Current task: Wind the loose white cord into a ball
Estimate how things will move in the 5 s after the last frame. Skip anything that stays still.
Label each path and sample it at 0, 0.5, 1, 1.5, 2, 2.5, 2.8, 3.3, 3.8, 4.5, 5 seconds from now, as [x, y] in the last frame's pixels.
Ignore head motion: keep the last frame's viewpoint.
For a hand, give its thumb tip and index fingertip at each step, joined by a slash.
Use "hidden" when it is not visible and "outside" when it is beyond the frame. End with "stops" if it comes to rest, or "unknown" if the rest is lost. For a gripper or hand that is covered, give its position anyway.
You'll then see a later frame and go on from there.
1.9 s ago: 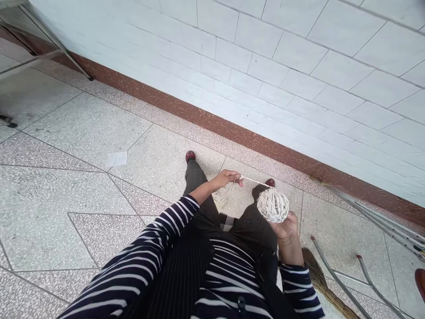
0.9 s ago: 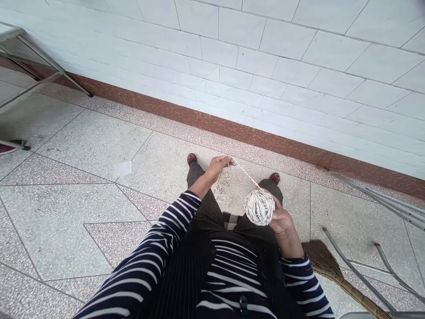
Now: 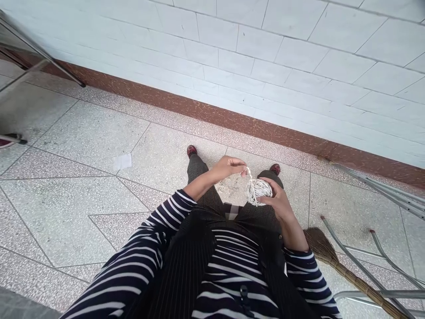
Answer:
ball of white cord: [259, 191] [256, 197] [257, 201] [257, 203] [261, 202] [268, 197] [274, 171] [263, 165] [254, 197] [274, 194] [275, 200]
left hand: [248, 169]/[245, 177] [247, 175]/[243, 178] [250, 188]/[253, 189] [249, 186]/[251, 187] [245, 180]/[242, 185] [239, 175]/[241, 178] [244, 187]/[245, 189] [249, 190]/[244, 197] [244, 181]/[240, 185] [244, 190]/[246, 186] [257, 184]/[253, 185]
right hand: [257, 198]/[260, 180] [257, 203]/[252, 184] [263, 205]/[256, 188] [266, 208]/[256, 189] [269, 206]/[259, 190] [274, 206]/[270, 182] [277, 179]/[279, 165] [259, 171]/[269, 159] [258, 200]/[250, 185] [281, 194]/[268, 174] [283, 199]/[267, 180]

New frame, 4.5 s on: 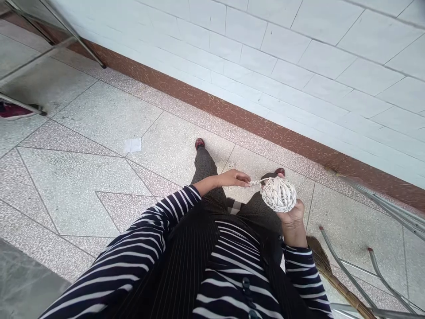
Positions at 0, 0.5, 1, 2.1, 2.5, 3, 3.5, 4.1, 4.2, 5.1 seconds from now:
ball of white cord: [279, 194] [279, 200] [282, 203] [289, 208] [292, 203] [300, 199] [301, 192] [369, 202] [380, 209] [356, 201]
left hand: [249, 187]/[251, 184] [262, 183]/[258, 184] [250, 166]/[250, 167] [269, 191]/[268, 193] [247, 168]/[245, 176] [239, 160]/[236, 165] [234, 156]/[232, 164] [210, 144]/[212, 150] [212, 146]/[213, 150] [241, 177]/[247, 176]
right hand: [287, 194]/[276, 174] [288, 200]/[274, 180] [292, 205]/[278, 186] [300, 208]/[293, 187] [304, 205]/[294, 186] [315, 201]/[296, 182] [313, 196]/[302, 180] [397, 225]/[377, 186] [407, 228]/[379, 186] [386, 219]/[362, 180]

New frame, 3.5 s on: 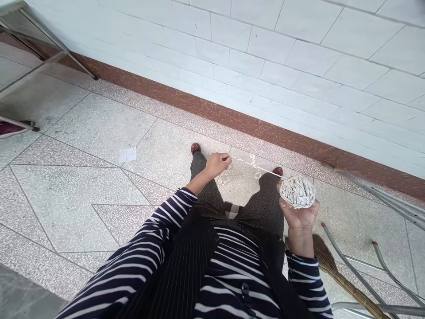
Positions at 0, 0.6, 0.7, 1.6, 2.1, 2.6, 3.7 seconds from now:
ball of white cord: [297, 191] [364, 198] [375, 204] [352, 198] [319, 192] [332, 194] [305, 188]
left hand: [228, 159]/[227, 167] [205, 149]/[207, 154] [207, 150]/[208, 155] [238, 180]/[244, 178] [263, 189]/[268, 179] [258, 181]/[254, 189] [245, 176]/[243, 182]
right hand: [309, 195]/[298, 179] [392, 220]/[371, 182] [402, 223]/[372, 182] [380, 215]/[356, 176] [335, 196]/[331, 171] [348, 204]/[343, 175] [322, 194]/[319, 171]

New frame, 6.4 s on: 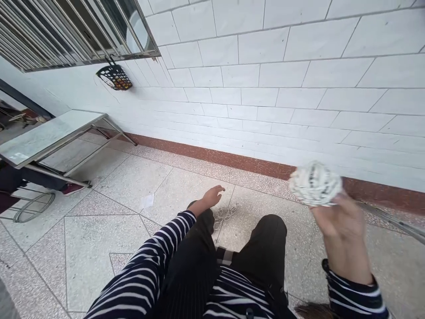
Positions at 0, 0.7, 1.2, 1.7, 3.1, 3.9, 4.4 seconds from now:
ball of white cord: [315, 184] [249, 200] [266, 192] [259, 177] [260, 228] [269, 169] [279, 152]
left hand: [221, 195]/[227, 190] [242, 196]/[244, 198] [227, 195]/[228, 202] [223, 204]/[224, 210] [236, 213]/[236, 220] [237, 192]/[239, 199] [237, 198]/[239, 206]
right hand: [325, 191]/[322, 169] [252, 200]/[252, 189] [252, 203]/[260, 182] [247, 183]/[262, 167] [262, 238]/[262, 213] [246, 187]/[262, 157] unknown

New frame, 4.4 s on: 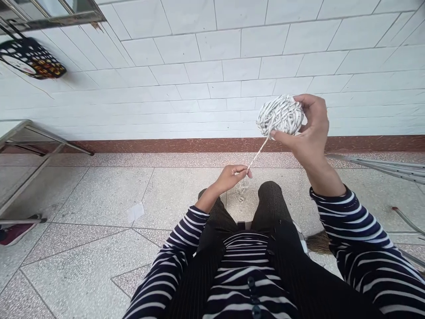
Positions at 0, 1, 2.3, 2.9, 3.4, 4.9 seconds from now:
ball of white cord: [280, 118] [264, 181] [271, 135] [287, 122] [254, 145] [275, 142]
left hand: [250, 171]/[252, 178] [249, 170]/[250, 174] [238, 166]/[241, 167] [237, 177]/[237, 181] [242, 171]/[242, 165] [242, 155]/[245, 162]

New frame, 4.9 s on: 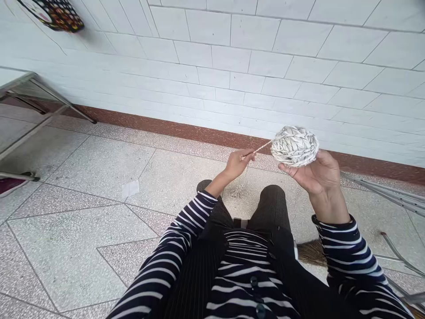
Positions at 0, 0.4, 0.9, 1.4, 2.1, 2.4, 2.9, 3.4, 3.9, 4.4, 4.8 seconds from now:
ball of white cord: [295, 146] [294, 161] [284, 156] [302, 163] [291, 133] [272, 159] [272, 185] [279, 174] [281, 162] [291, 156] [293, 149]
left hand: [255, 153]/[256, 161] [249, 153]/[251, 158] [263, 159]/[267, 154] [251, 157]/[251, 163] [255, 173]/[254, 179] [257, 166]/[256, 172] [259, 170]/[260, 170] [254, 176]/[255, 179] [247, 176]/[248, 178] [245, 174]/[246, 176] [242, 174]/[245, 178]
right hand: [308, 150]/[296, 133] [309, 163]/[292, 140] [298, 160]/[287, 135] [318, 164]/[300, 146] [282, 143]/[304, 123] [269, 169]/[270, 151] [278, 185]/[267, 172] [290, 178]/[274, 154] [294, 166]/[281, 142] [306, 157]/[283, 135] [308, 151]/[289, 129]

